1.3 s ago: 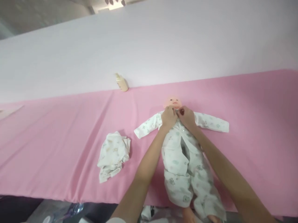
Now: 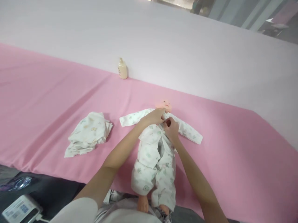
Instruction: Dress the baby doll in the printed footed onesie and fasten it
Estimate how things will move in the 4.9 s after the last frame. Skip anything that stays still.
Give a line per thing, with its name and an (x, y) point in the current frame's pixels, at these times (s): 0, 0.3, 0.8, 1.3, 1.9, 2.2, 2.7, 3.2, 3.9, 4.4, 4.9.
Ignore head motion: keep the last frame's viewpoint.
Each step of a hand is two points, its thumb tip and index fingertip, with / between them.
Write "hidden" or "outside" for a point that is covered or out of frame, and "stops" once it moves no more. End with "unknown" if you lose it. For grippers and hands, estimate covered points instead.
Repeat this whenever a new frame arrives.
white printed baby pants: (155, 170) (155, 170) (155, 170) (155, 170) (155, 170) (155, 170) (155, 170) (155, 170) (157, 169) (156, 176) (154, 186)
left hand: (162, 121)/(168, 114) (162, 122)/(168, 114) (167, 119)/(170, 113) (161, 130)/(165, 126) (161, 130)/(168, 124) (164, 129)/(170, 121) (162, 123)/(166, 122) (128, 99)/(134, 94) (154, 143)/(158, 136) (153, 192)/(153, 154) outside/(154, 174)
right hand: (166, 123)/(166, 123) (167, 123)/(165, 123) (168, 123)/(167, 120) (167, 131)/(165, 133) (169, 132)/(167, 134) (168, 130)/(169, 127) (165, 127)/(167, 125) (199, 122)/(200, 127) (169, 147)/(165, 142) (158, 179)/(167, 157) (159, 219)/(166, 175)

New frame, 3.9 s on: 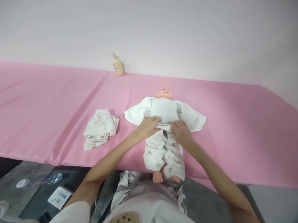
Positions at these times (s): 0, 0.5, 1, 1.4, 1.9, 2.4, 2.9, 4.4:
white printed baby pants: (164, 149) (164, 157) (163, 164) (166, 170) (162, 192) (156, 222) (151, 220) (178, 197)
left hand: (158, 127)/(161, 121) (164, 166)/(159, 136) (162, 190)/(162, 152) (156, 170)/(162, 163) (150, 186)/(154, 188) outside/(153, 211) (126, 208)/(129, 209) (176, 211)/(182, 187)
right hand: (173, 129)/(169, 126) (167, 157)/(172, 138) (172, 186)/(173, 152) (178, 171)/(170, 158) (175, 194)/(168, 192) outside (179, 217)/(180, 217) (181, 209)/(184, 193)

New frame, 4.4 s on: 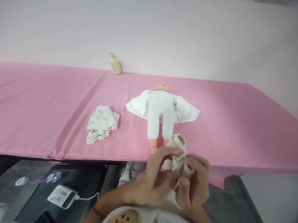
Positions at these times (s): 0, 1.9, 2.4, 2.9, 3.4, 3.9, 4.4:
white printed baby pants: (177, 158) (159, 153) (114, 101) (113, 97) stops
left hand: (176, 174)/(180, 155) (155, 157)/(161, 150) (108, 98)/(104, 90) (142, 95)/(140, 90) (146, 97)/(146, 94) (144, 99)/(144, 94) (140, 102)/(142, 99)
right hand: (180, 171)/(182, 160) (174, 209)/(159, 188) unknown

